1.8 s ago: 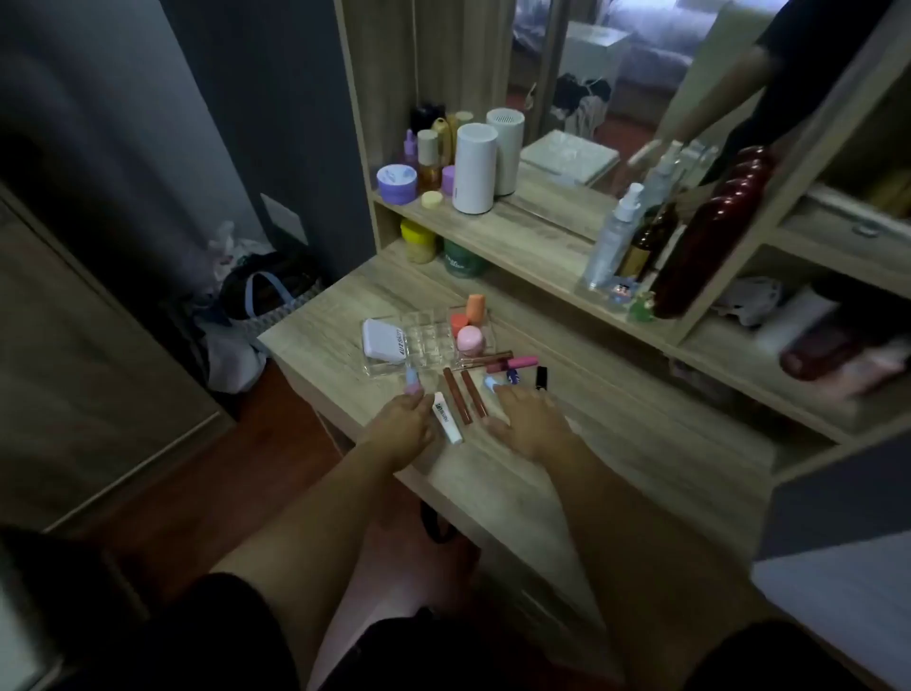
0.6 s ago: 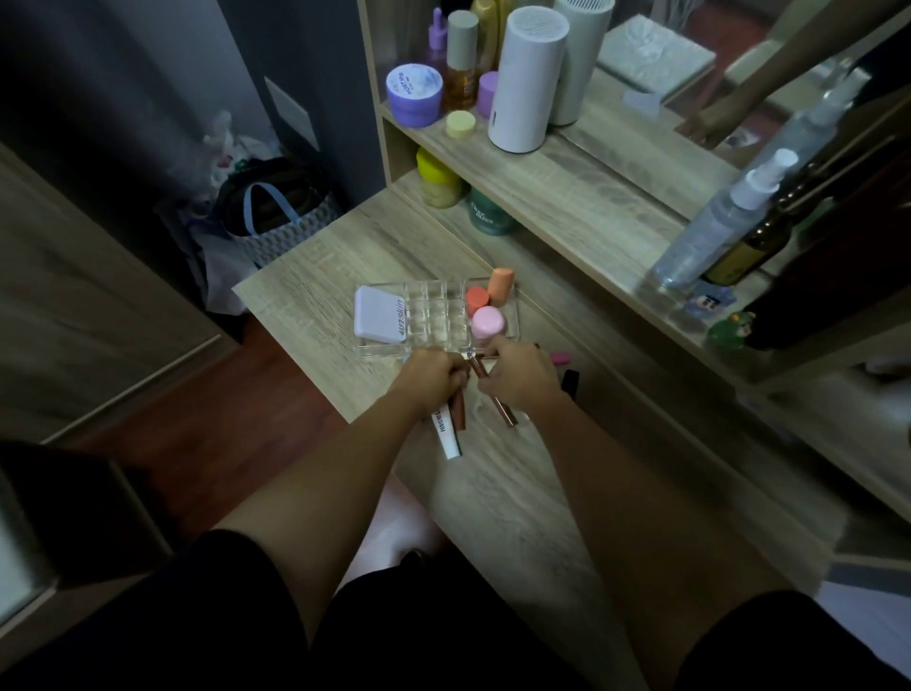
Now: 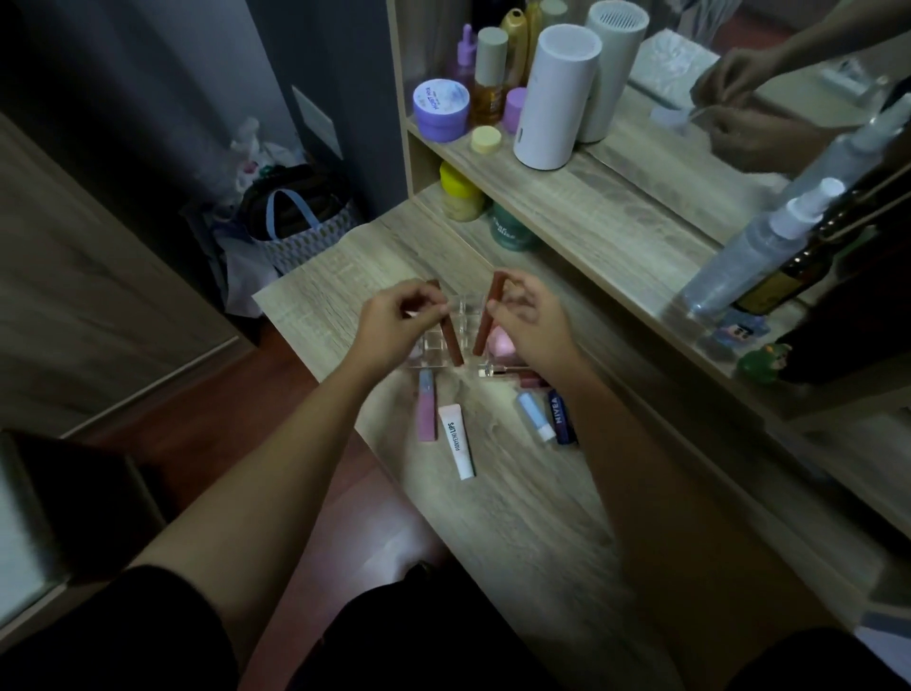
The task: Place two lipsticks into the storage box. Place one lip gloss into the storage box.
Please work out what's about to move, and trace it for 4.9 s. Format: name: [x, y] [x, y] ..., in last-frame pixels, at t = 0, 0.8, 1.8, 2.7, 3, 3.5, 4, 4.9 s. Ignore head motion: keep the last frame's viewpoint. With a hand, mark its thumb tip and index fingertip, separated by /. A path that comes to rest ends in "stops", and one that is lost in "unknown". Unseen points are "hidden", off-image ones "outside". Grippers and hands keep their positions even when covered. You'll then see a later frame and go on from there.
slim red-brown lipstick: [448, 333] [426, 285] [430, 292] stops
slim red-brown lipstick: [488, 315] [455, 283] [451, 291] stops
pink lip gloss with blue cap: [426, 406] [426, 406] [426, 406] [423, 372] [423, 314] [422, 315] [433, 315] [432, 317]
lip gloss with silver cap: [501, 370] [501, 370] [501, 370] [495, 301] [500, 267] [483, 277] [476, 292] [476, 288]
left hand: [446, 312]/[446, 305] [430, 294]/[431, 273] [416, 327]/[412, 323] [416, 362]/[418, 339] [419, 307]/[419, 296] [425, 321]/[424, 307] [436, 324]/[425, 309] [472, 416]/[443, 407]
right hand: [492, 306]/[495, 275] [453, 302]/[449, 282] [483, 344]/[483, 337] [499, 308]/[503, 278] [511, 266]/[518, 236] [492, 280]/[489, 253] [482, 297]/[480, 272] [532, 377]/[523, 369]

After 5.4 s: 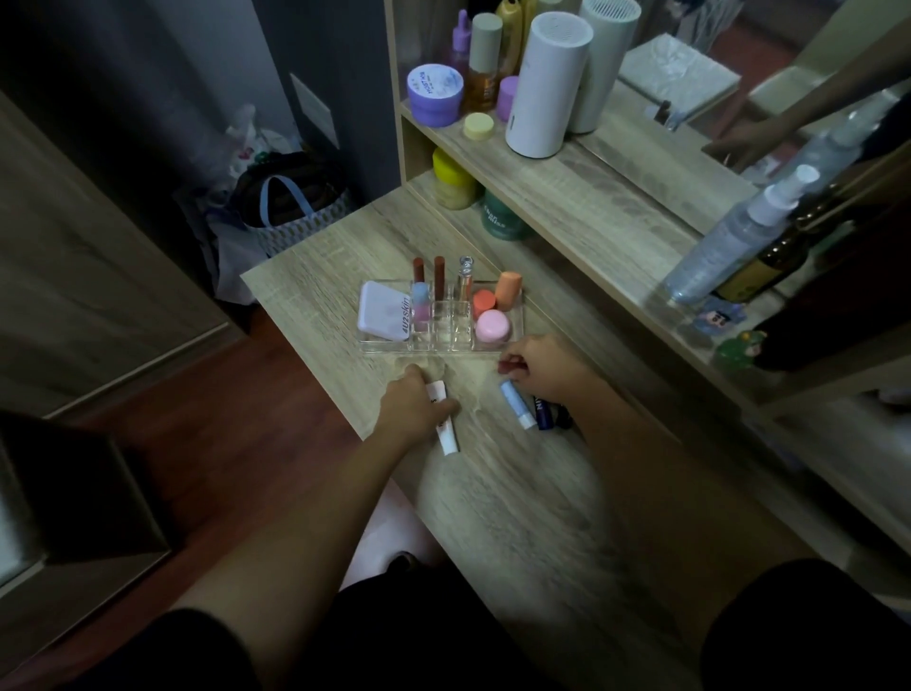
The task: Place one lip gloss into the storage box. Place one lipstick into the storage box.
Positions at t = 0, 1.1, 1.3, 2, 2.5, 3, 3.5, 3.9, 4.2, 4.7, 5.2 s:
white squeeze tube: [444, 419] [428, 296] [435, 297] [439, 290] [445, 297] stops
hot pink lip gloss: [514, 366] [470, 287] [467, 288] [466, 294] stops
light blue lip balm: [517, 405] [517, 405] [517, 405] [517, 405] [517, 405] [497, 419] [415, 317] [410, 315] [416, 320] stops
navy blue lip balm: [542, 412] [542, 412] [542, 412] [542, 412] [542, 412] [544, 405] [467, 326] [441, 316] stops
black lipstick: [564, 416] [564, 416] [564, 416] [564, 416] [564, 416] [564, 416] [564, 416] [564, 416] [564, 416] [564, 416] [571, 389]
left hand: [456, 402]/[426, 386] [440, 291]/[432, 286] [441, 294]/[433, 289] [445, 288]/[430, 279] [491, 381]/[490, 371] [505, 401]/[498, 393] [420, 333]/[410, 318] [415, 331]/[407, 317] [418, 333]/[414, 324] [411, 331]/[402, 320] [468, 405]/[465, 373]
right hand: [510, 372]/[501, 364] [478, 296]/[480, 268] [470, 301]/[476, 276] [463, 316]/[473, 292] [538, 367]/[541, 354] [530, 391]/[532, 379] [460, 330]/[470, 306] [440, 334]/[446, 312] [439, 338]/[445, 316] [455, 341]/[459, 320] [559, 389]/[592, 373]

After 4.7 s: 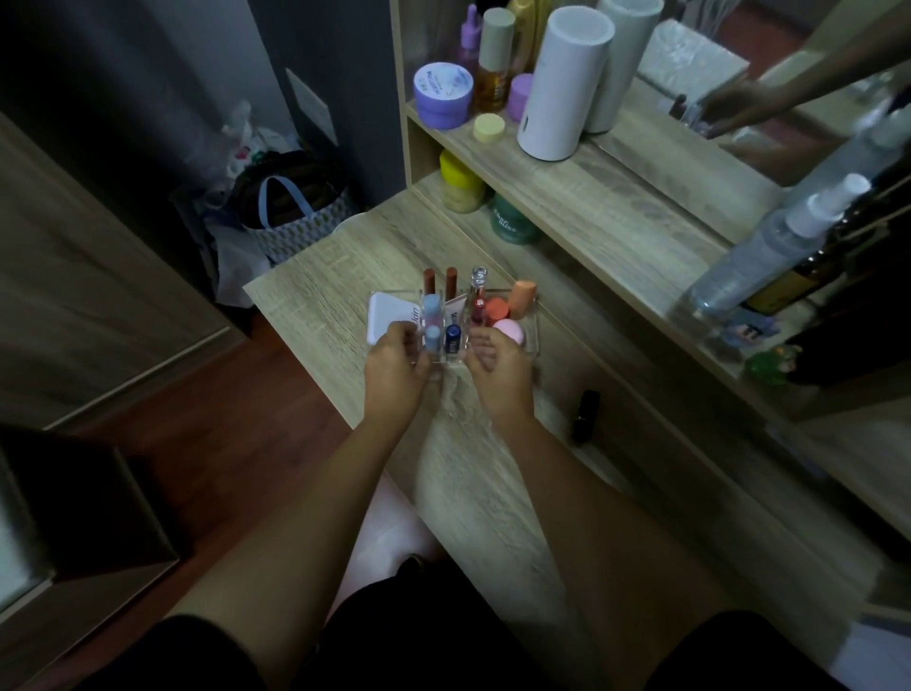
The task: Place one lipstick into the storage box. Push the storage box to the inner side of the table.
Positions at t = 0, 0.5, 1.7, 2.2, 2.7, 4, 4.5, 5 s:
black lipstick: [585, 416] [591, 403] [479, 337] [478, 339] [477, 339] [692, 518] stops
clear acrylic storage box: [453, 325] [453, 325] [453, 325] [453, 325] [453, 325] [485, 349] [602, 439] [676, 486]
left hand: [424, 346]/[414, 334] [484, 421]/[479, 387] [472, 427]/[469, 393] [472, 426]/[469, 392] [457, 405]/[451, 390] [415, 368]/[418, 321] [524, 416]/[535, 372] [602, 453]/[613, 405]
right hand: [469, 354]/[473, 333] [578, 402]/[611, 385] [479, 347]/[485, 319] [482, 349]/[487, 324] [480, 354]/[488, 327] [515, 397]/[573, 347] [609, 490]/[670, 474] [689, 543]/[723, 539]

